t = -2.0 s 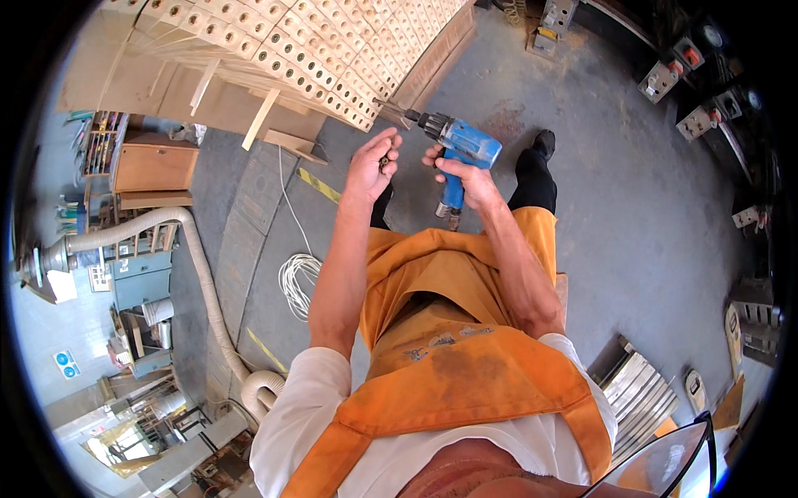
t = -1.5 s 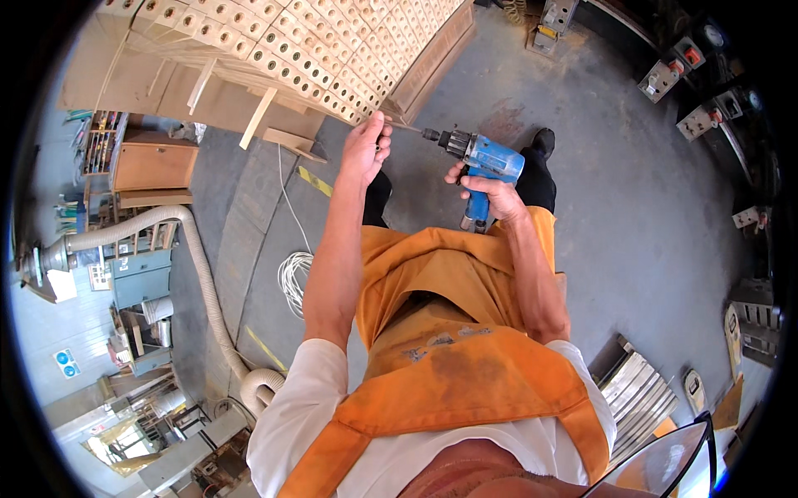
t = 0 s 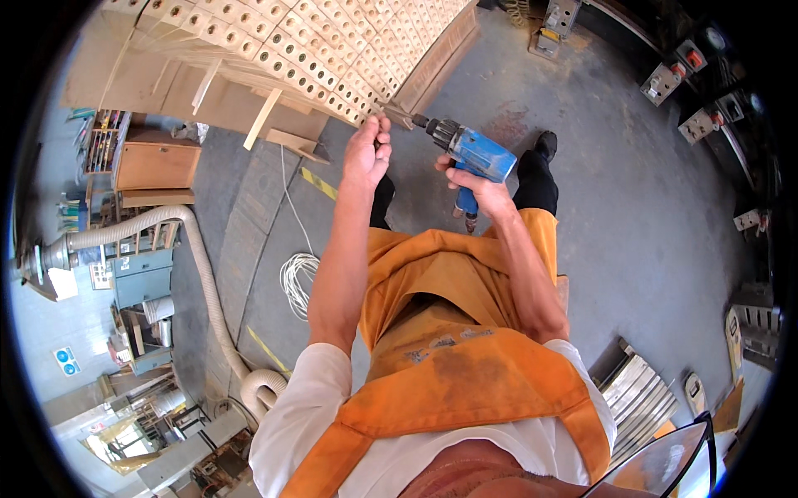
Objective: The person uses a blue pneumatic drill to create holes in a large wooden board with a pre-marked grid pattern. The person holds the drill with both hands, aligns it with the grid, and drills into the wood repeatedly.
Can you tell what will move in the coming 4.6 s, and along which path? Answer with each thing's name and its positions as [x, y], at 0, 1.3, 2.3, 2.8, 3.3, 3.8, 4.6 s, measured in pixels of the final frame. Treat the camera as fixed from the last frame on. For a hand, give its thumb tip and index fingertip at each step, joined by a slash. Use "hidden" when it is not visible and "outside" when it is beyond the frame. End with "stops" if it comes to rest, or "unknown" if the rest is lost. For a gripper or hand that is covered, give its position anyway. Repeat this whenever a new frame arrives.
blue pneumatic drill: [475, 152] [472, 132] [501, 147] [477, 122] [476, 118] [495, 139] [510, 148]
handful of brass threaded inserts: [377, 143] [404, 148] [397, 116] [398, 131] [405, 190] [395, 160] [392, 119]
left hand: [370, 116]/[382, 115] [401, 124]/[412, 133] [397, 93]/[408, 97] [406, 116]/[411, 104] [409, 169]/[418, 167] [397, 139]/[408, 139] [393, 92]/[404, 100]
right hand: [450, 171]/[446, 156] [445, 151]/[443, 140] [475, 166]/[472, 151] [451, 141]/[449, 130] [450, 138]/[447, 125] [467, 157]/[466, 142] [485, 172]/[479, 153]

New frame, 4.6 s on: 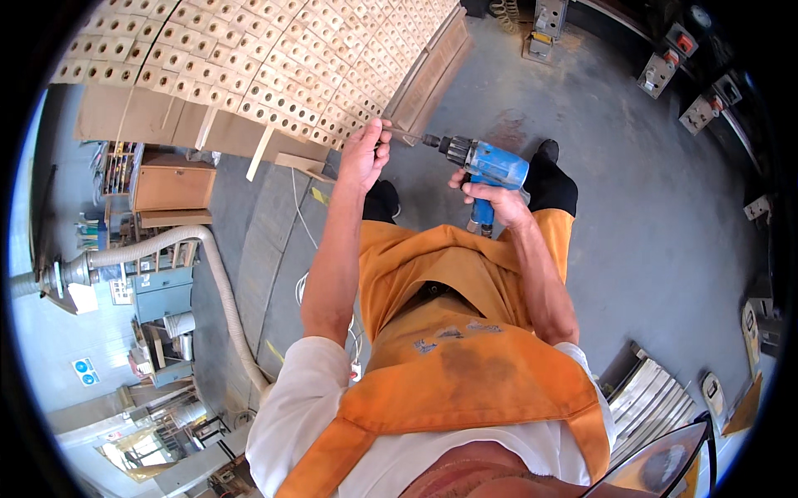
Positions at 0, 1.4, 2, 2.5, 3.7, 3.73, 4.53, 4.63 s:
blue pneumatic drill: [491, 163] [457, 133] [482, 158] [470, 161] [452, 146] [454, 148] [449, 155] [447, 153]
handful of brass threaded inserts: [378, 144] [387, 175] [370, 151] [376, 137] [373, 170] [370, 168] [368, 145] [370, 149]
left hand: [376, 119]/[388, 126] [384, 153]/[396, 153] [369, 126]/[379, 129] [371, 114]/[382, 116] [371, 145]/[381, 140] [367, 143]/[377, 138] [363, 125]/[371, 120] [372, 134]/[377, 125]
right hand: [467, 189]/[462, 171] [430, 155]/[428, 142] [459, 185]/[454, 169] [445, 182]/[442, 167] [426, 166]/[424, 153] [428, 169]/[426, 155] [424, 177]/[422, 164] [423, 176]/[422, 164]

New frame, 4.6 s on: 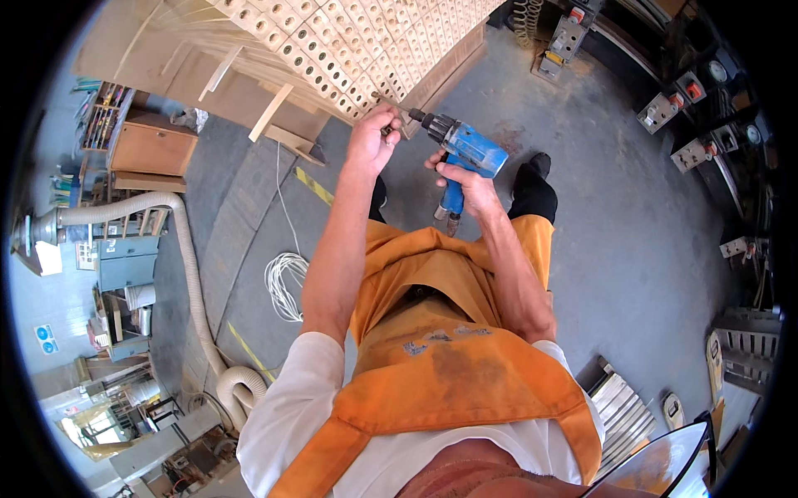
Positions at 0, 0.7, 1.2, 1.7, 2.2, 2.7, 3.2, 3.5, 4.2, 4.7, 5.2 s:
blue pneumatic drill: [469, 147] [468, 144] [482, 169] [484, 167] [468, 142] [467, 140] [472, 150] [496, 156] [470, 134] [468, 134] [492, 157]
handful of brass threaded inserts: [387, 129] [391, 181] [370, 142] [381, 128] [390, 138] [387, 158] [369, 134] [372, 134] [388, 131] [394, 156] [372, 122]
left hand: [392, 115]/[398, 107] [388, 162]/[401, 164] [368, 113]/[380, 116] [381, 101]/[392, 105] [390, 114]/[400, 117] [390, 132]/[401, 133] [370, 107]/[381, 105] [376, 104]/[389, 107] [392, 117]/[400, 104] [393, 137]/[407, 144] [363, 98]/[379, 102]
right hand: [441, 165]/[440, 153] [441, 162]/[437, 149] [453, 190]/[450, 174] [452, 185]/[450, 169] [439, 162]/[436, 150] [437, 161]/[434, 149] [443, 170]/[440, 153] [467, 179]/[461, 162] [438, 157]/[435, 141] [437, 153]/[433, 140] [462, 178]/[458, 158]

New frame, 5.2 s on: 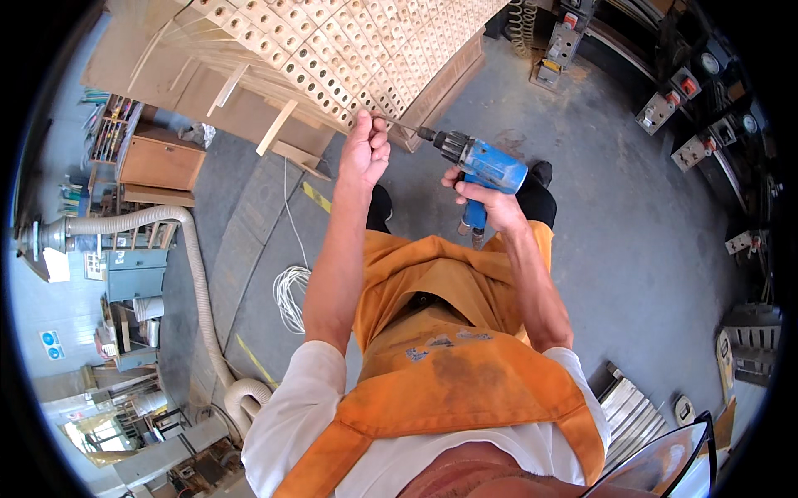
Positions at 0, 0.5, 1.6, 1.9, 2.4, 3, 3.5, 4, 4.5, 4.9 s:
blue pneumatic drill: [487, 163] [491, 167] [470, 139] [468, 139] [474, 149] [472, 142] [466, 134] [473, 141] [504, 160] [482, 134]
handful of brass threaded inserts: [372, 134] [389, 127] [397, 151] [391, 146] [375, 131] [380, 117] [375, 155] hidden hidden hidden
left hand: [362, 112]/[377, 115] [386, 103]/[396, 109] [397, 131]/[407, 130] [393, 126]/[401, 121] [371, 108]/[382, 107] [374, 91]/[385, 88] [379, 133]/[387, 133] [387, 139]/[399, 142] [391, 100]/[401, 110] [388, 86]/[396, 82]
right hand: [459, 185]/[455, 166] [463, 184]/[459, 169] [443, 159]/[440, 148] [442, 159]/[439, 146] [448, 167]/[446, 151] [442, 160]/[440, 146] [438, 154]/[435, 141] [446, 161]/[444, 143] [475, 181]/[469, 166] [449, 150]/[448, 136]

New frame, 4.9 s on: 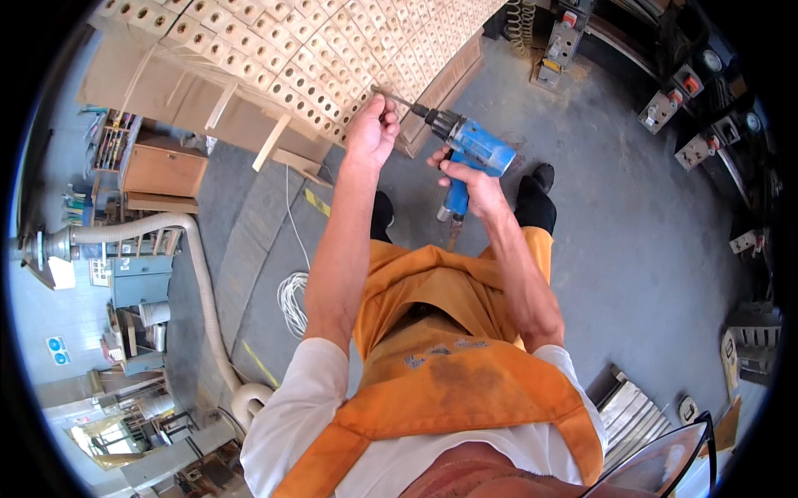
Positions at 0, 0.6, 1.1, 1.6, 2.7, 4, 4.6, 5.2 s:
blue pneumatic drill: [478, 144] [468, 133] [507, 164] [487, 160] [490, 143] [524, 191] [524, 192] [521, 164]
left hand: [381, 97]/[389, 93] [401, 154]/[411, 161] [383, 114]/[396, 117] [388, 104]/[398, 107] [430, 300]/[434, 291] [447, 295]/[455, 280] [435, 289]/[438, 288] [390, 188]/[404, 191]
right hand: [444, 163]/[443, 148] [441, 154]/[438, 141] [479, 187]/[475, 169] [459, 178]/[455, 164] [465, 163]/[464, 149] [502, 195]/[507, 191] [502, 196]/[506, 191] [490, 178]/[491, 164]

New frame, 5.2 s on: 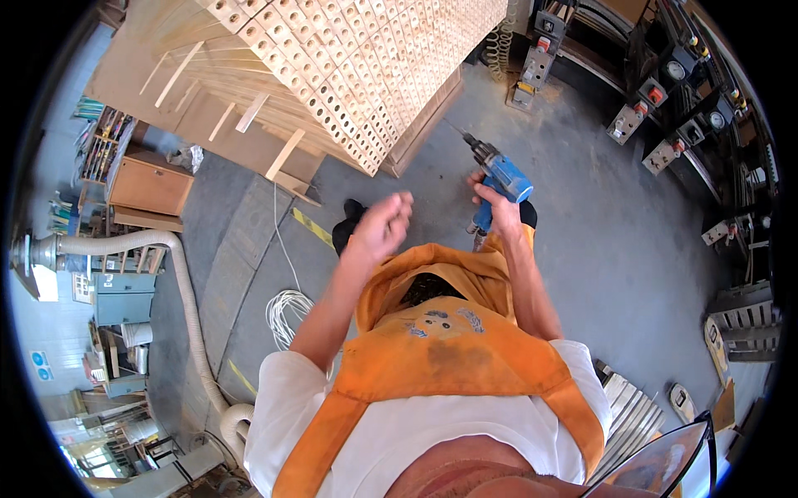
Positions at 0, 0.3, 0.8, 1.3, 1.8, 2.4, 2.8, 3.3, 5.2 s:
blue pneumatic drill: [504, 176] [482, 170] [477, 181] [466, 153] [461, 150] [460, 146] [473, 167] [465, 164] [452, 169]
handful of brass threaded inserts: hidden [372, 147] [381, 148] [383, 133] [390, 180] [383, 177] [365, 154] [375, 137] [368, 162]
left hand: [393, 199]/[405, 202] [371, 123]/[383, 126] [384, 124]/[393, 132] [375, 110]/[386, 106] [392, 159]/[403, 155] [385, 155]/[394, 151] [363, 131]/[372, 130] [370, 117]/[380, 117] [368, 139]/[377, 138]
right hand: [477, 189]/[478, 177] [460, 188]/[454, 176] [455, 197]/[451, 185] [439, 168]/[436, 157] [435, 167]/[432, 159] [435, 163]/[432, 154] [449, 187]/[444, 172] [439, 182]/[435, 173] [426, 187]/[422, 177]

